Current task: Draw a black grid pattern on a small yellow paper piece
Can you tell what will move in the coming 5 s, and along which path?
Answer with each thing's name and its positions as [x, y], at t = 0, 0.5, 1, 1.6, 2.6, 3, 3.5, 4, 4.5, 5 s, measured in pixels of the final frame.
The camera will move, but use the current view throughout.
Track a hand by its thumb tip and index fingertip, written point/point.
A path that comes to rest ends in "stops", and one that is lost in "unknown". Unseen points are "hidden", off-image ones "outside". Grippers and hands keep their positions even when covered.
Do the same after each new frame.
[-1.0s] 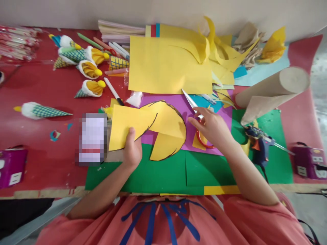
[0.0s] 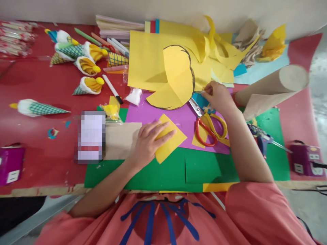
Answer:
red and yellow handled scissors: [203, 120] [203, 120] [203, 120] [203, 120] [203, 120] [203, 120] [211, 116] [207, 112] stops
small yellow paper wedge: [169, 137] [168, 135] [164, 131] [164, 131] [167, 138] [168, 135] [170, 135] [170, 140] stops
white marker with dark blue end: hidden [224, 105] [182, 130] [184, 145] [220, 126] [201, 133] [207, 129] [200, 125] [202, 130] [199, 127]
small clear marker cap: hidden hidden [165, 137] hidden [144, 119] stops
long curved yellow paper scrap: [225, 142] [225, 142] [225, 142] [225, 142] [225, 142] [225, 142] [240, 136] [235, 128] stops
left hand: [160, 140]/[174, 131] [165, 151]/[170, 129] [169, 141]/[173, 131] [172, 148]/[175, 139] [168, 141]/[168, 127] [167, 140]/[171, 127] [165, 141]/[175, 130] [167, 147]/[175, 136] stops
right hand: [204, 93]/[204, 91] [229, 107]/[225, 102] [178, 134]/[177, 130] [173, 147]/[172, 146] [227, 122]/[215, 101] [203, 128]/[188, 118] [208, 122]/[192, 114] [191, 118]/[181, 119] [191, 131]/[193, 117] [193, 119]/[184, 121]

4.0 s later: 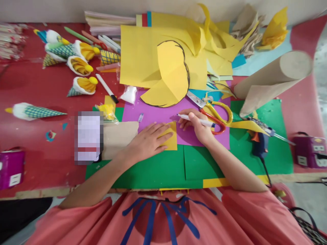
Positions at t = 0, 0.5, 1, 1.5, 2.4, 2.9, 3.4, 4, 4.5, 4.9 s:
white marker with dark blue end: [197, 120] [200, 126] [196, 123] [191, 123] stops
left hand: [165, 145]/[173, 133] [167, 144]/[174, 132] [166, 144]/[173, 133] [164, 142]/[171, 134] [164, 142]/[172, 134] [163, 140]/[172, 131] [163, 138]/[171, 129] [163, 139]/[172, 129] [163, 139]/[171, 129] [163, 136]/[171, 126]
right hand: [187, 114]/[178, 116] [189, 128]/[190, 113] [189, 115]/[180, 118] [177, 119]/[180, 123] [177, 120]/[181, 125] [178, 119]/[182, 124] [175, 119]/[178, 123] [175, 119]/[178, 122] [176, 120]/[179, 124] [177, 118]/[181, 124]

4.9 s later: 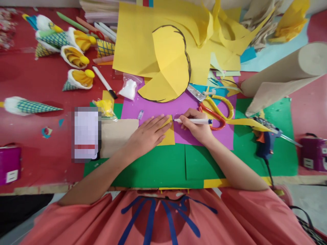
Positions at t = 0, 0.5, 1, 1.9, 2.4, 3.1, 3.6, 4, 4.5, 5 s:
small yellow paper wedge: [167, 135] [167, 134] [166, 132] [166, 131] [166, 128] [165, 125] stops
left hand: [163, 135]/[172, 124] [163, 134]/[172, 122] [163, 133]/[170, 121] [163, 132]/[170, 119] [164, 134]/[169, 118] [163, 132]/[168, 120] [163, 133]/[170, 126] stops

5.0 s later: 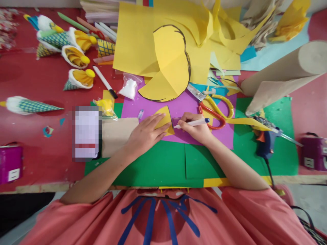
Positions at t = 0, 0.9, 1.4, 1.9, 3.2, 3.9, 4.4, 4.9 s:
small yellow paper wedge: [165, 122] [165, 122] [164, 122] [164, 122] [169, 137] [169, 137] [169, 137] [169, 133]
left hand: [164, 133]/[170, 124] [164, 133]/[170, 124] [164, 133]/[170, 124] [165, 133]/[170, 124] [165, 137]/[172, 131] [165, 137]/[172, 130] [164, 137]/[173, 128] [164, 132]/[170, 122]
right hand: [178, 122]/[182, 128] [178, 123]/[184, 129] [178, 125]/[185, 131] [178, 127]/[184, 134] [178, 117]/[180, 121] [177, 119]/[181, 124] [178, 118]/[182, 123] [176, 118]/[179, 121]

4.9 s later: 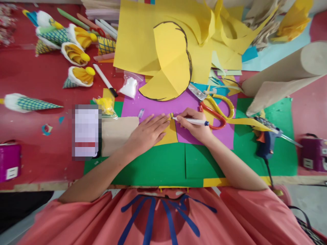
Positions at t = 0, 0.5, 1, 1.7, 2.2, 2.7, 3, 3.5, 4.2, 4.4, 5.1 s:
small yellow paper wedge: [169, 132] [169, 132] [169, 132] [169, 127] [169, 127] [168, 124] stops
right hand: [177, 117]/[180, 121] [177, 119]/[181, 123] [178, 119]/[183, 126] [177, 118]/[181, 123] [178, 120]/[183, 126] [179, 118]/[182, 124] [178, 120]/[183, 125] [180, 119]/[185, 126] [180, 122]/[185, 128] [180, 123]/[186, 129] [180, 126]/[187, 132]

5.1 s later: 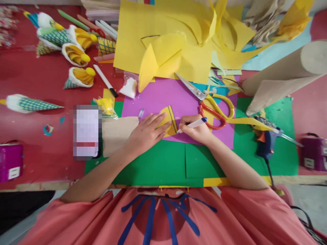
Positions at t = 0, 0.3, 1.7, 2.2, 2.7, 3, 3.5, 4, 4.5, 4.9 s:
small yellow paper wedge: [168, 122] [167, 122] [172, 135] [173, 131] [173, 131] [173, 131] [173, 130] [172, 127] stops
white marker with dark blue end: [192, 125] [192, 126] [192, 120] [194, 119] [190, 118] [191, 119] [193, 119] [195, 118] [191, 120] [192, 120]
left hand: [164, 132]/[172, 123] [165, 132]/[172, 123] [168, 139]/[173, 130] [167, 137]/[174, 128] [167, 137]/[174, 127] [167, 137]/[173, 126] [167, 137]/[173, 127] [166, 135]/[172, 123] stops
right hand: [180, 126]/[187, 131] [180, 126]/[187, 132] [179, 116]/[178, 120] [181, 113]/[182, 118] [177, 115]/[177, 116] [178, 115]/[179, 118] [179, 115]/[180, 120] [182, 114]/[181, 119] [179, 117]/[180, 122] [179, 117]/[180, 122]

